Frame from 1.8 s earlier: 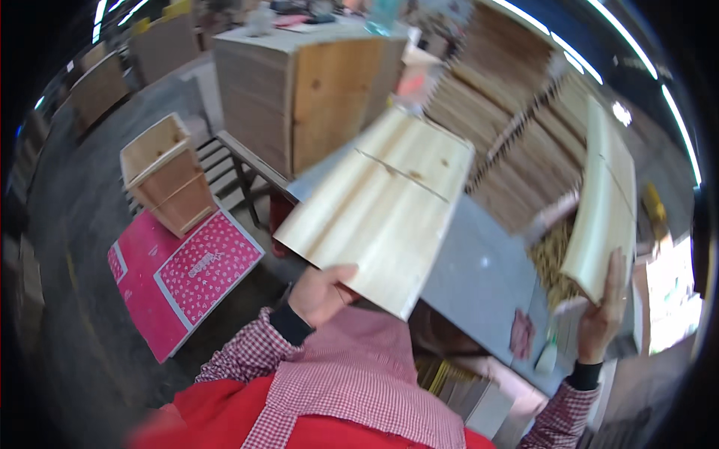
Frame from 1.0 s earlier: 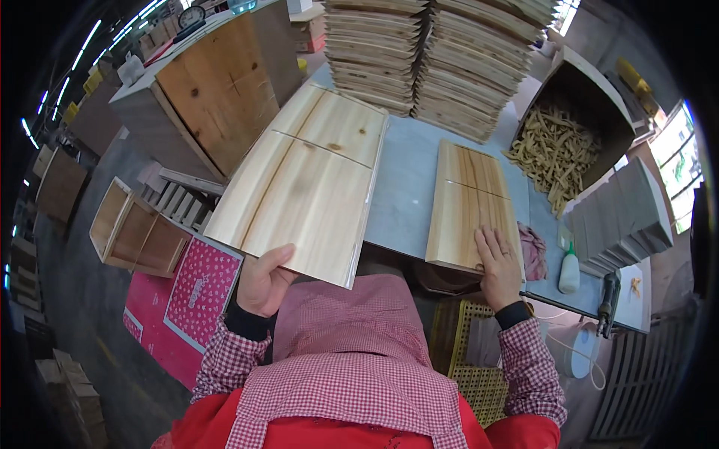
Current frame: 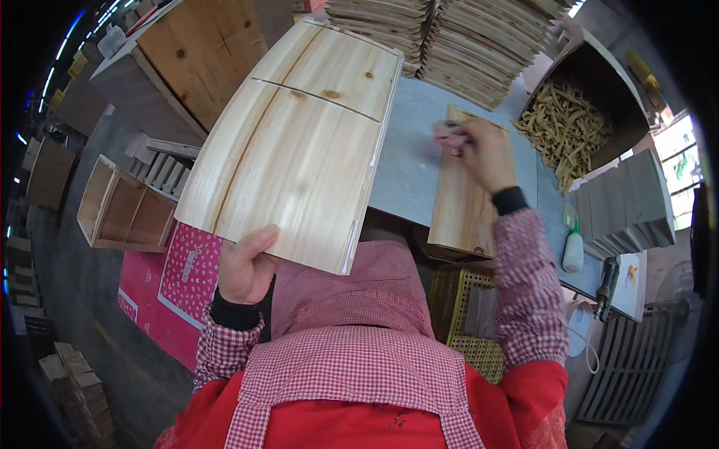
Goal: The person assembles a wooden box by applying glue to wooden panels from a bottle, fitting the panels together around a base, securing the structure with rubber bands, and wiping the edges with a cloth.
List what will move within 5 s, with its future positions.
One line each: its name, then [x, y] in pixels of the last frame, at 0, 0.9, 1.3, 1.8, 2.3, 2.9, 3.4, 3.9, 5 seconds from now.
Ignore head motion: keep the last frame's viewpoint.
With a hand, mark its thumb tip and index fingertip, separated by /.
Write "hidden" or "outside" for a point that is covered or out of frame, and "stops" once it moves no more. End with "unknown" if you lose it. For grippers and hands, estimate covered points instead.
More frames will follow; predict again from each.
grooved wooden panel: [298, 146] [282, 132] [328, 136] [362, 135] [350, 115] [396, 124] [410, 136] [410, 139] [408, 127]
grooved wooden panel: [466, 196] [466, 196] [466, 196] [466, 196] [450, 182] [439, 185] [443, 189] [450, 199] [450, 199]
pink cloth: [452, 137] [377, 142] [457, 206] [547, 236] stops
thin square board: [529, 317] [529, 317] [529, 317] [529, 317] [529, 317] [529, 317] [529, 317] [525, 318] [493, 95]
left hand: [268, 232]/[263, 194] [252, 238]/[245, 197] [271, 227]/[270, 189] [316, 208]/[310, 173] [336, 193]/[326, 157] [370, 206]/[361, 178] [370, 220]/[367, 188] [371, 204]/[362, 176] [383, 217]/[376, 193]
right hand: [468, 144]/[460, 132] [391, 151]/[377, 139] [477, 215]/[464, 195] [480, 255]/[501, 214] [427, 241]/[424, 204] [417, 245]/[412, 209] [405, 252]/[412, 213] [497, 330]/[519, 325] [525, 112]/[522, 106]

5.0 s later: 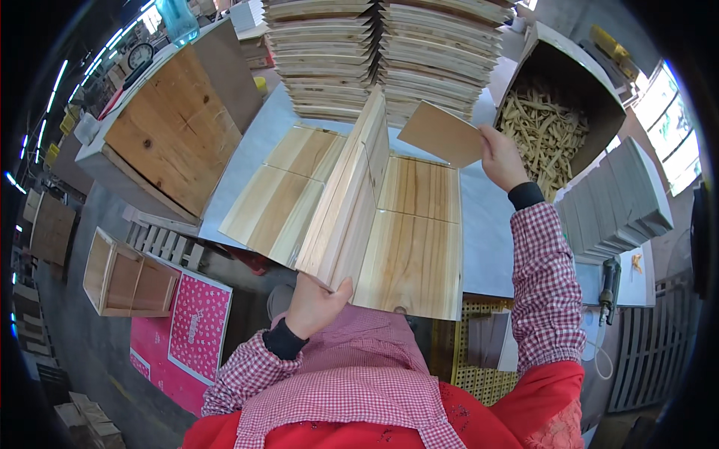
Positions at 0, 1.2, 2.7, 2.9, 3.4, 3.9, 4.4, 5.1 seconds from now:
grooved wooden panel: [351, 196] [353, 189] [354, 237] [354, 237] [354, 237] [354, 237] [359, 213] [360, 199]
thin square board: [442, 134] [418, 130] [433, 130] stops
thin square divider board: hidden hidden hidden hidden hidden [488, 253] [438, 194] [426, 185]
left hand: [348, 281]/[340, 258] [352, 288]/[342, 261] [413, 345]/[421, 322] [474, 318]/[489, 301] [502, 301]/[511, 306] [410, 338]/[417, 331] [361, 293]/[338, 255] [372, 286]/[354, 265]
right hand: [484, 138]/[480, 133] [429, 128]/[442, 117] [656, 179]/[656, 178] [661, 195]/[662, 189] [521, 248]/[536, 227] [520, 257]/[540, 226] [467, 191]/[481, 177] [449, 182]/[462, 166]

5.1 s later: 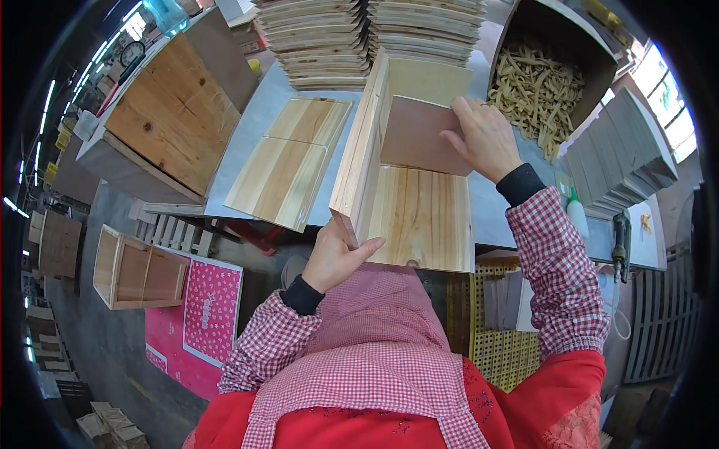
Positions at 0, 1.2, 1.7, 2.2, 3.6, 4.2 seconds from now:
grooved wooden panel: [362, 152] [359, 159] [355, 160] [359, 163] [350, 139] [330, 159]
grooved wooden panel: hidden hidden hidden hidden [608, 129] [532, 192]
left hand: [380, 241]/[361, 222] [374, 248]/[364, 229] [369, 250]/[358, 224] [345, 251]/[346, 214] [514, 250]/[530, 241] [375, 47]/[369, 39]
right hand: [451, 131]/[461, 114] [438, 132]/[448, 114] [434, 135]/[444, 118] [428, 142]/[438, 118] [600, 244]/[599, 206] [532, 248]/[545, 226]

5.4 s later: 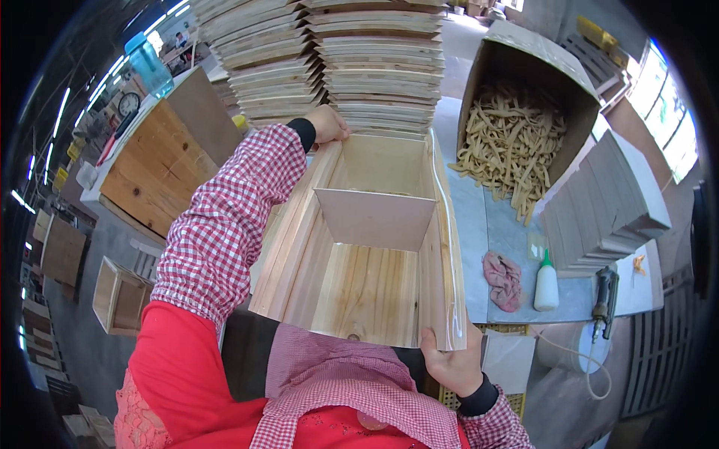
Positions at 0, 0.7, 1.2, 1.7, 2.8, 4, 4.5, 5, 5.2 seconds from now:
grooved wooden panel: [298, 236] [301, 270] stops
grooved wooden panel: [444, 247] [419, 266] [415, 266] [415, 265] [397, 270] [406, 220] [350, 366] stops
grooved wooden panel: [250, 229] [250, 229] [250, 229] [250, 229] [250, 229] [250, 229] [250, 229] [271, 221] [269, 227]
thin square divider board: [376, 220] [376, 220] [378, 220] [376, 220] [367, 223] [330, 242] stops
left hand: [348, 135]/[349, 133] [339, 173]/[336, 149] [351, 190]/[352, 186] [353, 187]/[349, 186] [353, 186]/[347, 184] [337, 202]/[355, 202] [310, 211]/[315, 206] [234, 266]/[252, 265] [241, 262]/[253, 264]
right hand: [430, 334]/[451, 285] [481, 251]/[470, 233] [462, 221]/[439, 215] [464, 220]/[437, 223] [472, 219]/[451, 223] [514, 231]/[499, 236] [532, 235]/[513, 235] [544, 281]/[529, 270] [545, 298]/[528, 285]

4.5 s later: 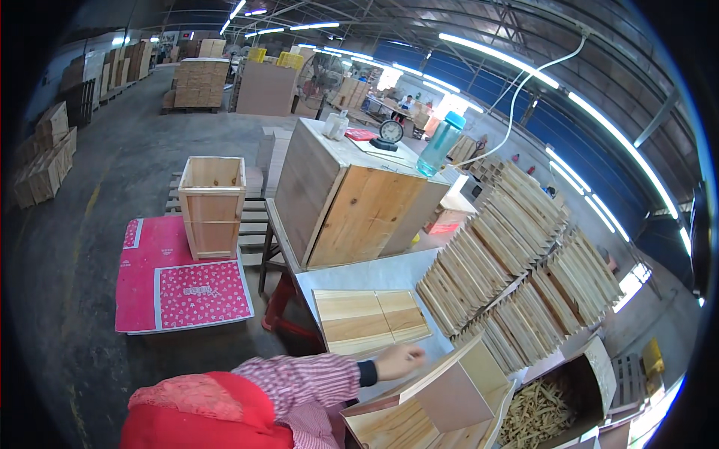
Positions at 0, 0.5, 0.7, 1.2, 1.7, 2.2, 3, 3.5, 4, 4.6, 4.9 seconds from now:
grooved wooden panel: [404, 402] [404, 402] [404, 402] [404, 402] [404, 402] [404, 402] [405, 390] [389, 402] [382, 404] [388, 408] hidden
grooved wooden panel: [410, 432] [410, 432] [410, 432] [410, 432] [410, 432] [410, 432] [410, 432] [410, 432] [410, 432] [392, 441] [381, 444]
grooved wooden panel: [489, 427] [489, 427] [489, 427] [489, 427] [489, 427] [489, 427] [489, 427] [489, 427] [489, 427] outside outside
grooved wooden panel: [371, 319] [381, 326] [375, 327] [357, 300] [366, 308] [543, 353] [487, 403] [478, 396] [472, 400] stops
left hand: [425, 359]/[425, 357] [328, 317]/[331, 328] [333, 321]/[331, 328] [342, 316]/[347, 316] [338, 324]/[348, 312] [483, 405]/[496, 394] [405, 405]/[434, 377] [408, 398]/[430, 386] [406, 390]/[426, 384] [395, 381]/[413, 379] [384, 380]/[402, 373]
right hand: outside outside outside outside outside [477, 437]/[510, 404] outside/[476, 434] outside/[469, 428] outside/[465, 426] outside outside

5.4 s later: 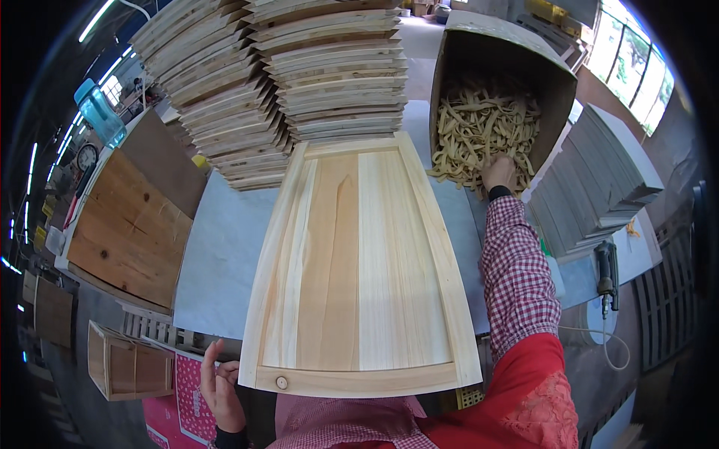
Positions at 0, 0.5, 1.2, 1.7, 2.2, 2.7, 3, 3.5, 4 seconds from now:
grooved wooden panel: [357, 264] [357, 264] [357, 264] [357, 264] [357, 264] [357, 264] [357, 264] [340, 254] [326, 258]
tan rubber band: [490, 164] [506, 249] outside [297, 414] [369, 264] [357, 304] [308, 326] [338, 280] [311, 288]
left hand: [221, 373]/[212, 343] [211, 354]/[202, 324] outside [229, 359]/[213, 358] [292, 357]/[299, 341] [271, 374]/[270, 366] [439, 390]/[479, 373] [455, 371]/[468, 358] [445, 372]/[472, 352]
right hand: [489, 158]/[494, 162] [527, 224]/[528, 222] outside [560, 322]/[559, 327] [469, 340]/[474, 339] [449, 323]/[456, 317] [450, 322]/[459, 314] [453, 191]/[457, 194] [448, 229]/[444, 225]

